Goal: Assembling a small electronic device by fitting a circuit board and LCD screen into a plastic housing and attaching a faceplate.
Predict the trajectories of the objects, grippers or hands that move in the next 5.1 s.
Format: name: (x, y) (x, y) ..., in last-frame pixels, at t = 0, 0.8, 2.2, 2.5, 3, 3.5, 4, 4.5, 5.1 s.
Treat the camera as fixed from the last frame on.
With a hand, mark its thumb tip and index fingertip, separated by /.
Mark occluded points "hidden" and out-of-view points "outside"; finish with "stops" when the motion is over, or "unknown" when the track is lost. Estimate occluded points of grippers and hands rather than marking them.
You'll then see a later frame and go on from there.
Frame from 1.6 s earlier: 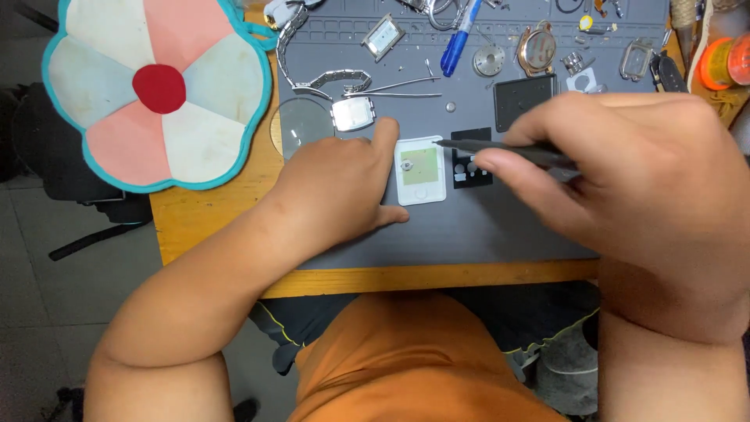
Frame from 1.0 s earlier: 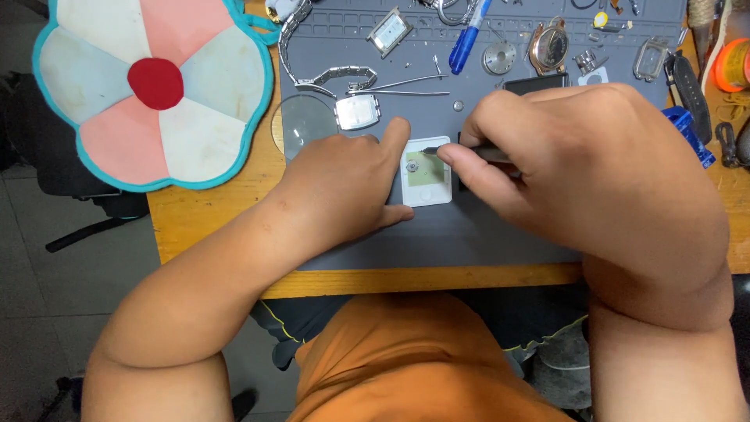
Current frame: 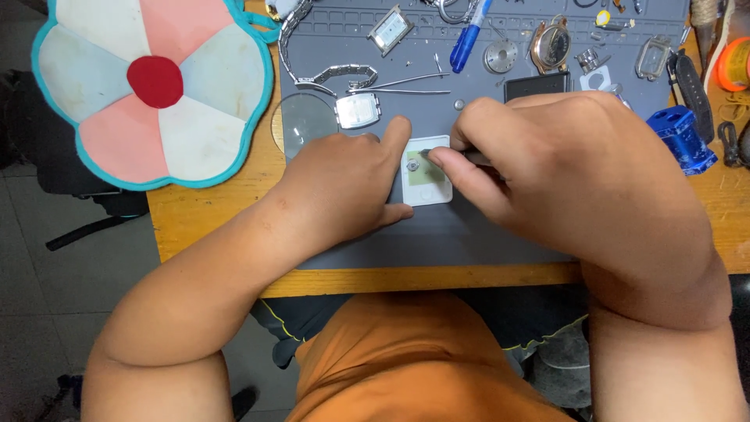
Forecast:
slim black precision screwdriver: (476, 157) (464, 147) hidden hidden hidden hidden hidden hidden hidden
right hand: (452, 153)/(508, 154) (452, 159)/(484, 142) (462, 169)/(471, 144) (458, 162)/(473, 148) (449, 165)/(481, 152) (455, 160)/(466, 150) (446, 166)/(480, 153) (467, 157)/(460, 154) (457, 156)/(473, 156)

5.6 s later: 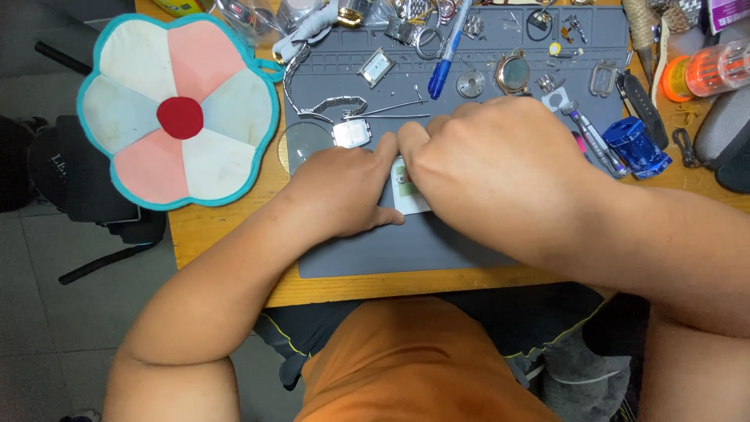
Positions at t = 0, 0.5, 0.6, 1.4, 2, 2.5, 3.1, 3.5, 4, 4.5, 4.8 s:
right hand: (448, 157)/(445, 162) (457, 155)/(454, 163) (455, 158)/(454, 168) (457, 158)/(452, 157) (447, 155)/(446, 160) (450, 158)/(447, 159) (453, 154)/(453, 158) (461, 158)/(459, 156) (455, 152)/(454, 159) (429, 161)/(462, 151) (437, 163)/(465, 152)

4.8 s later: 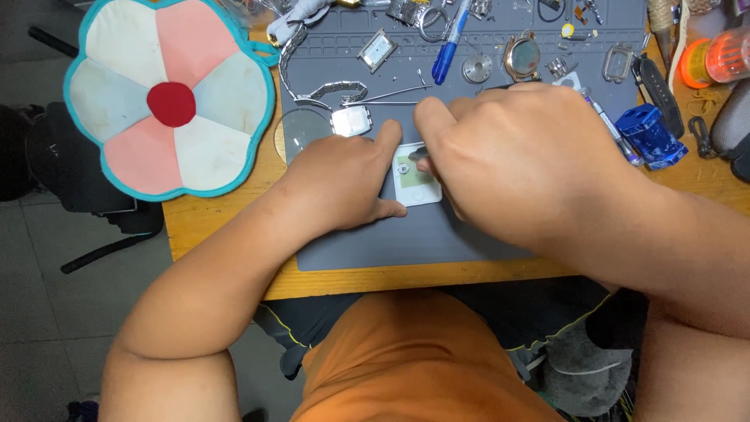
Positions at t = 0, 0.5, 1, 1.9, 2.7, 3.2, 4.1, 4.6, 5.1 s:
white plastic timer housing with LCD: (416, 175) (416, 175) (416, 175) (416, 175) (416, 175) (416, 175) (426, 175) (487, 148) (469, 129)
slim black precision screwdriver: (420, 154) (434, 157) (480, 169) (478, 170) (466, 173) (507, 157) (596, 123) (617, 180) (619, 160)
left hand: (402, 214)/(378, 157) (402, 215)/(379, 157) (405, 213)/(382, 154) (404, 213)/(383, 155) (403, 214)/(383, 154) (403, 215)/(380, 157) (429, 220)/(423, 136) (437, 159)/(473, 128) (417, 110)/(463, 117)
right hand: (441, 153)/(471, 142) (446, 162)/(484, 158) (482, 178)/(511, 176) (481, 181)/(506, 174) (469, 185)/(510, 186) (487, 183)/(480, 187) (596, 135)/(588, 111) (615, 225)/(611, 204) (554, 187)/(576, 140)

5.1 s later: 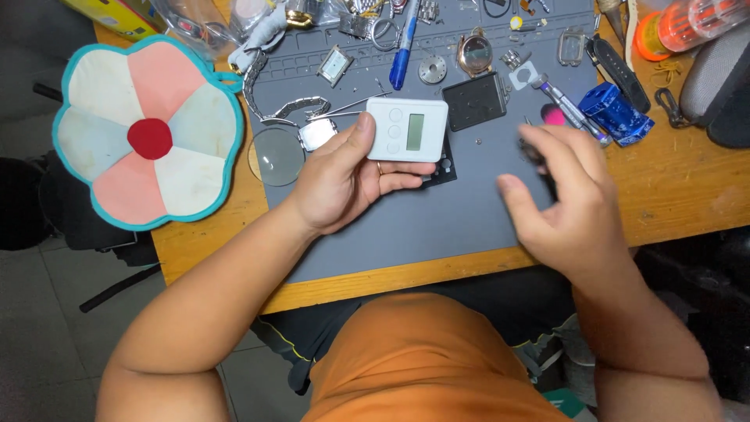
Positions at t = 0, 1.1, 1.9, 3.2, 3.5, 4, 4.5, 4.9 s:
white plastic timer housing with LCD: (407, 130) (421, 126) (423, 138) (377, 93) stops
left hand: (364, 119)/(414, 120) (407, 150)/(413, 149) (407, 153)/(410, 157) (353, 100)/(366, 95) (353, 98)/(364, 93) (356, 100)/(366, 98) stops
right hand: (506, 176)/(518, 129) (433, 144)/(433, 87) (421, 154)/(426, 104) (444, 187)/(418, 119) (445, 186)/(423, 120) (449, 185)/(430, 140) (447, 185)/(431, 155) (452, 181)/(436, 157)

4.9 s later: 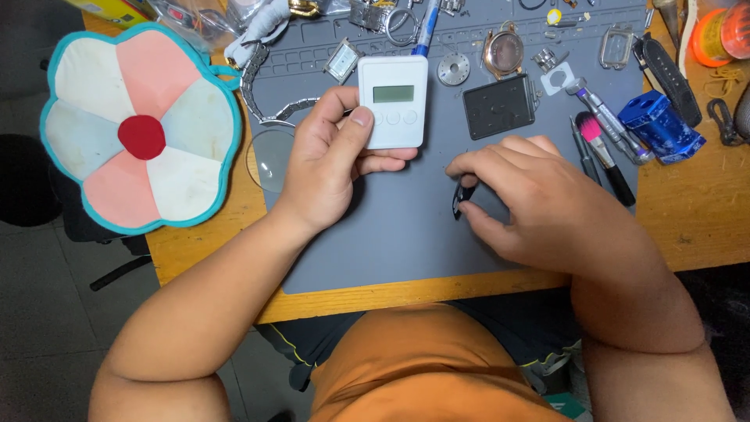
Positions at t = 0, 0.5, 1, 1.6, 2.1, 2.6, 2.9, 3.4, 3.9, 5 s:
white plastic timer housing with LCD: (393, 102) (394, 104) (393, 104) (429, 139) (438, 144) stops
black timer faceplate: (462, 196) (462, 173) (481, 159) (452, 154) (438, 162) stops
left hand: (367, 114)/(377, 108) (367, 115)/(378, 108) (368, 115)/(379, 110) (401, 152)/(418, 136) (403, 156)/(427, 139) (409, 161)/(431, 141) (414, 167)/(433, 144) (416, 169)/(433, 147) (416, 171)/(437, 146) (419, 175)/(438, 143)
right hand: (470, 204)/(453, 177) (454, 181)/(456, 166) (485, 156)/(472, 150) (477, 159)/(506, 90) (460, 161)/(493, 96) (462, 160)/(492, 103) (460, 161)/(490, 104) (461, 154)/(481, 116) (460, 156)/(493, 115) (463, 151)/(493, 113)

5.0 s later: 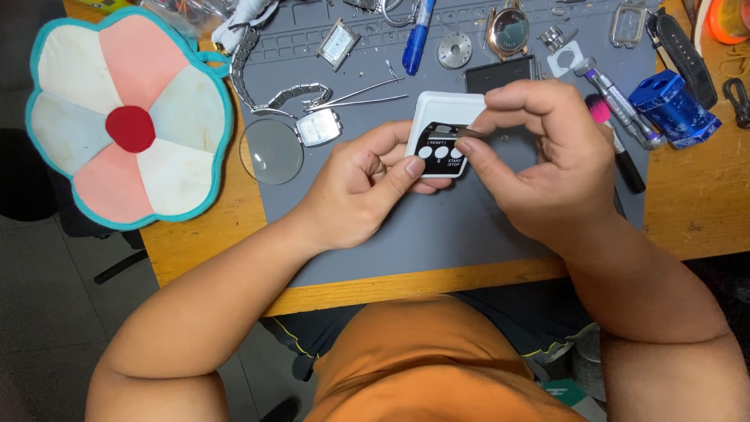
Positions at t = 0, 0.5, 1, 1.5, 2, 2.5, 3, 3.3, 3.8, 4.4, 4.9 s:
white plastic timer housing with LCD: (444, 135) (441, 132) (440, 134) (439, 141) (431, 148) (436, 159) (434, 161) (432, 162) (440, 168) (427, 149) (424, 153)
black timer faceplate: (444, 148) (444, 144) (442, 141) (438, 146) (432, 153) (436, 166) (434, 167) (432, 167) (440, 170) (431, 149) (430, 153)
left hand: (420, 165)/(440, 131) (422, 166)/(434, 142) (422, 170)/(433, 147) (418, 168)/(427, 153) (401, 143)/(419, 131) (417, 161)/(427, 148) (420, 163)/(425, 155) (421, 160)/(418, 160) (410, 154)/(431, 142) (398, 141)/(399, 133) (401, 151)/(396, 141)
right hand: (466, 139)/(499, 97) (455, 132)/(484, 105) (453, 131)/(470, 107) (463, 149)/(484, 90) (461, 151)/(459, 101) (457, 139)/(448, 126) (461, 145)/(445, 129) (458, 153)/(445, 127) (461, 140)/(448, 125) (417, 204)/(438, 116) (421, 201)/(437, 118)

